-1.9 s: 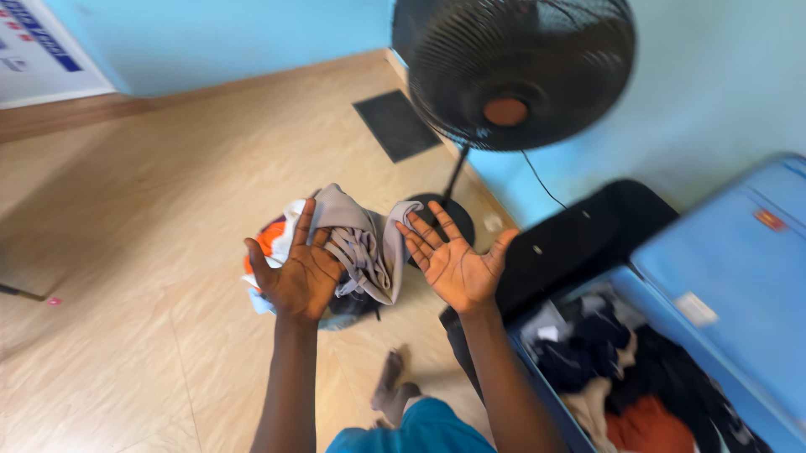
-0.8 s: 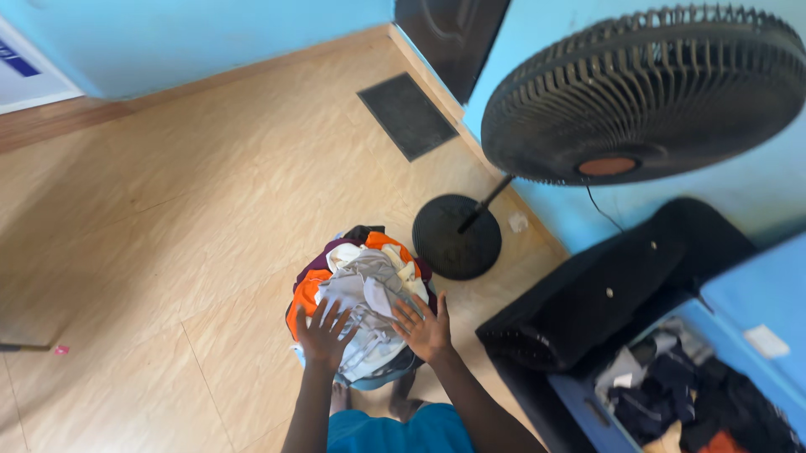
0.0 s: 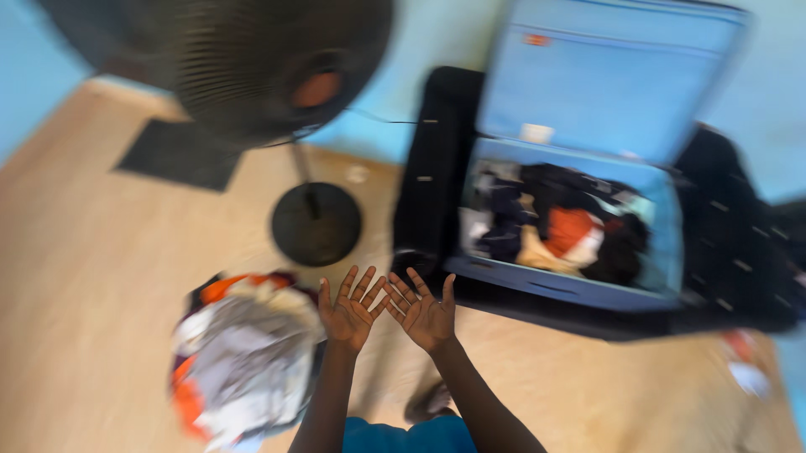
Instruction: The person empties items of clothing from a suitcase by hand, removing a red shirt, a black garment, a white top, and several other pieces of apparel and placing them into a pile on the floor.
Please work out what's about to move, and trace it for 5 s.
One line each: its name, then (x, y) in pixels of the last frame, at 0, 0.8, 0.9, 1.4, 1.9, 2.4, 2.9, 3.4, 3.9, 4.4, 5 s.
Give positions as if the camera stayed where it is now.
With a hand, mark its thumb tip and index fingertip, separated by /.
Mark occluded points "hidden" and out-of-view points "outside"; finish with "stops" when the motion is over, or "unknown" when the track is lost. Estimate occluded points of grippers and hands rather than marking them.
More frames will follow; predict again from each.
rust-orange shirt: (568, 230) (568, 230) (568, 230) (568, 230) (553, 223) (561, 218) (661, 154) (714, 135) (722, 160) (663, 252) (497, 376)
left hand: (320, 280)/(357, 267) (577, 213)/(593, 225) (582, 205)/(597, 220) (578, 167)/(578, 181) (551, 170)/(552, 183) (553, 174)/(554, 186) (594, 147)/(606, 161) (678, 78)/(679, 83) (779, 139)/(719, 99) (730, 375)/(619, 248) outside
right hand: (455, 275)/(407, 269) (677, 274)/(626, 252) (672, 265)/(623, 246) (627, 204)/(600, 210) (560, 217)/(559, 226) (593, 214)/(590, 212) (785, 137)/(752, 125) outside/(799, 148) outside/(753, 155) (784, 183)/(683, 191) (607, 206)/(501, 242)

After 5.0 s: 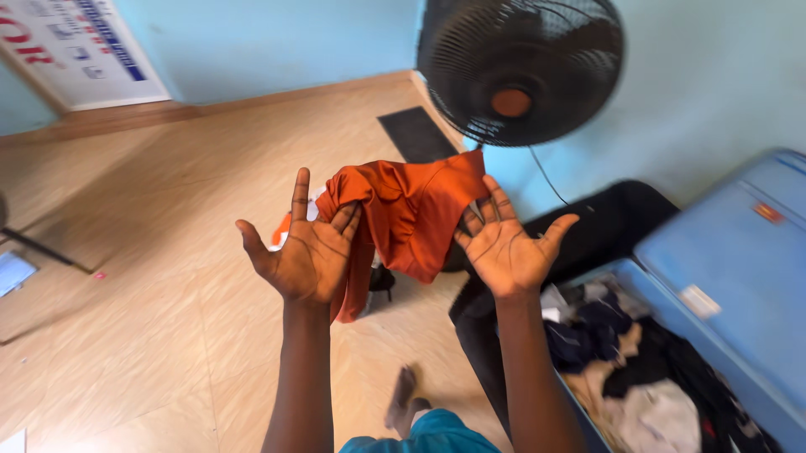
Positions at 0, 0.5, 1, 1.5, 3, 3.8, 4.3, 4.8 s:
rust-orange shirt: (403, 216) (339, 95) (316, 140) (319, 221) hidden hidden hidden hidden
white top: (659, 415) (659, 415) (659, 415) (659, 415) (659, 415) (655, 398) (797, 412) outside
left hand: (236, 230)/(310, 167) (208, 80)/(275, 48) (233, 132)/(280, 126) (270, 195)/(292, 207) (623, 324)/(635, 367) (657, 313)/(661, 341) (709, 329)/(708, 356) outside
right hand: (577, 215)/(484, 181) (477, 85)/(396, 57) (395, 126)/(350, 124) (384, 225)/(371, 237) outside/(652, 420) (672, 393)/(658, 400) outside outside

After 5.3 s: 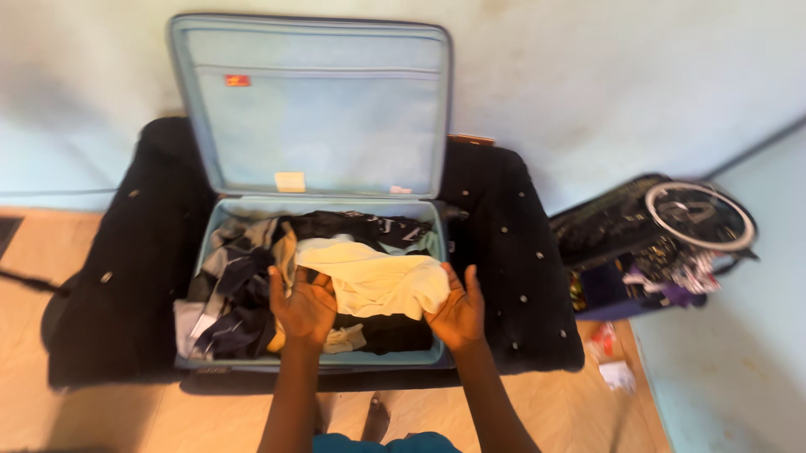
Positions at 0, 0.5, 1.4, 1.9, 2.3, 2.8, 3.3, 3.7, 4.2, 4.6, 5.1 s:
white top: (375, 279) (277, 340) outside outside outside outside outside stops
left hand: (270, 274)/(311, 253) (147, 403)/(185, 348) outside outside outside outside outside outside outside/(106, 432) (207, 404)/(266, 392) (325, 309)/(354, 314)
right hand: (474, 267)/(446, 265) (363, 301)/(328, 305) outside outside outside outside outside outside outside/(182, 436) outside/(334, 430) (430, 365)/(413, 345)

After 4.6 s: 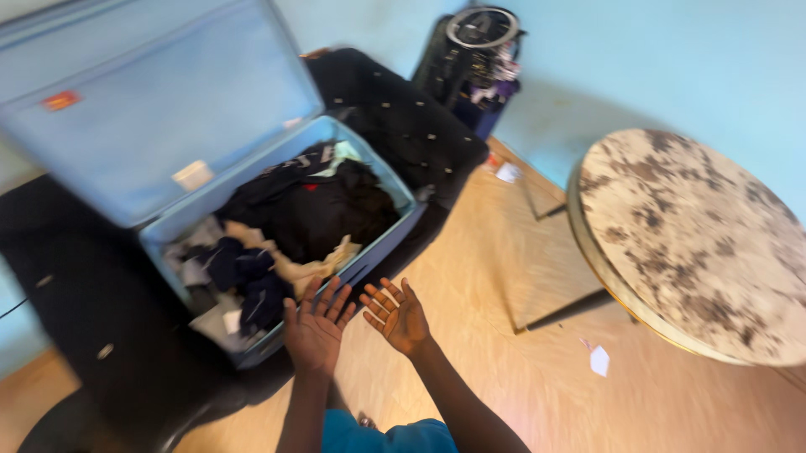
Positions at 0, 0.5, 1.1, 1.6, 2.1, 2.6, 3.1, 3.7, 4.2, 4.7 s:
black garment with drawstring: (302, 216) (302, 216) (317, 211) (332, 194) (340, 101) (358, 140) (308, 116) (351, 112) (343, 224) outside
left hand: (286, 299)/(319, 278) (311, 221)/(333, 220) (327, 205)/(332, 222) (335, 183)/(355, 183) (276, 127)/(311, 99) (301, 147)/(311, 144) (230, 118)/(206, 123) (282, 181)/(260, 137) (334, 424)/(248, 320) outside
right hand: (406, 279)/(382, 280) (409, 203)/(389, 210) (382, 185)/(371, 198) (381, 186)/(374, 203) (371, 103)/(355, 105) (359, 93)/(345, 93) (364, 93)/(355, 96) (393, 33)/(335, 75) (338, 87)/(281, 162) (207, 342)/outside

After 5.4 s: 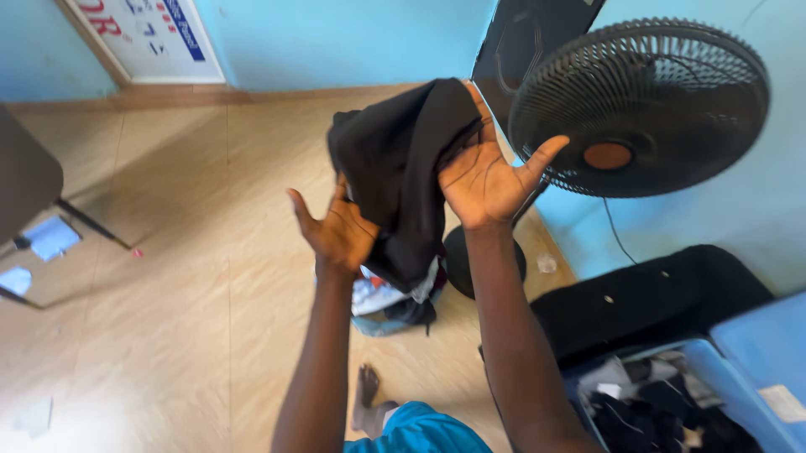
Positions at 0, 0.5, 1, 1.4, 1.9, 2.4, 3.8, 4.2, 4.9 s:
black garment with drawstring: (401, 170) (371, 200) (386, 243) (386, 236) stops
left hand: (285, 194)/(356, 159) (318, 187)/(360, 187) (319, 219)/(330, 236) (354, 191)/(365, 204) (469, 244)/(489, 271) (639, 397)/(646, 440) outside outside outside
right hand: (567, 140)/(471, 89) (443, 177)/(396, 163) (401, 252)/(393, 260) (389, 260)/(392, 268) (546, 344)/(524, 315) outside outside outside outside

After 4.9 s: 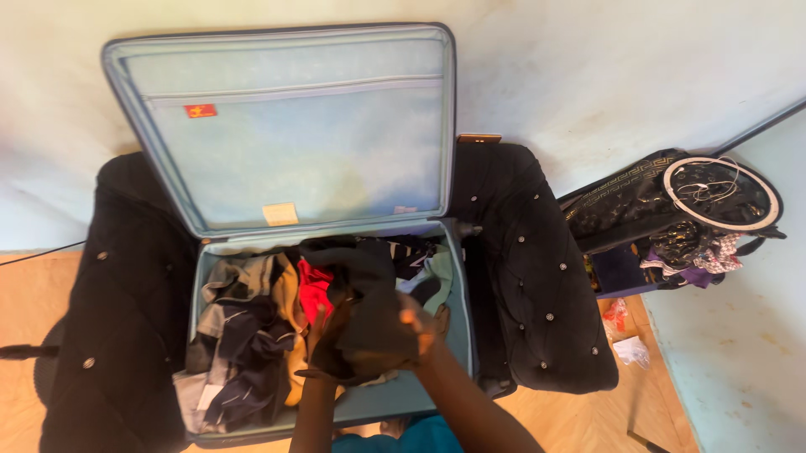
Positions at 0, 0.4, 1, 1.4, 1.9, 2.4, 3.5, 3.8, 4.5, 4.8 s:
black garment: (365, 315) (382, 332) (452, 335) (460, 332) (423, 320) outside hidden hidden outside outside
left hand: (312, 302)/(348, 292) (241, 260)/(321, 237) (341, 286)/(372, 291) (386, 280)/(424, 273) (263, 361)/(353, 278) outside unknown
right hand: (402, 314)/(385, 308) (449, 325)/(404, 319) (545, 300)/(467, 305) (586, 275)/(531, 308) (594, 300)/(470, 279) (403, 413)/(237, 432) outside outside outside outside

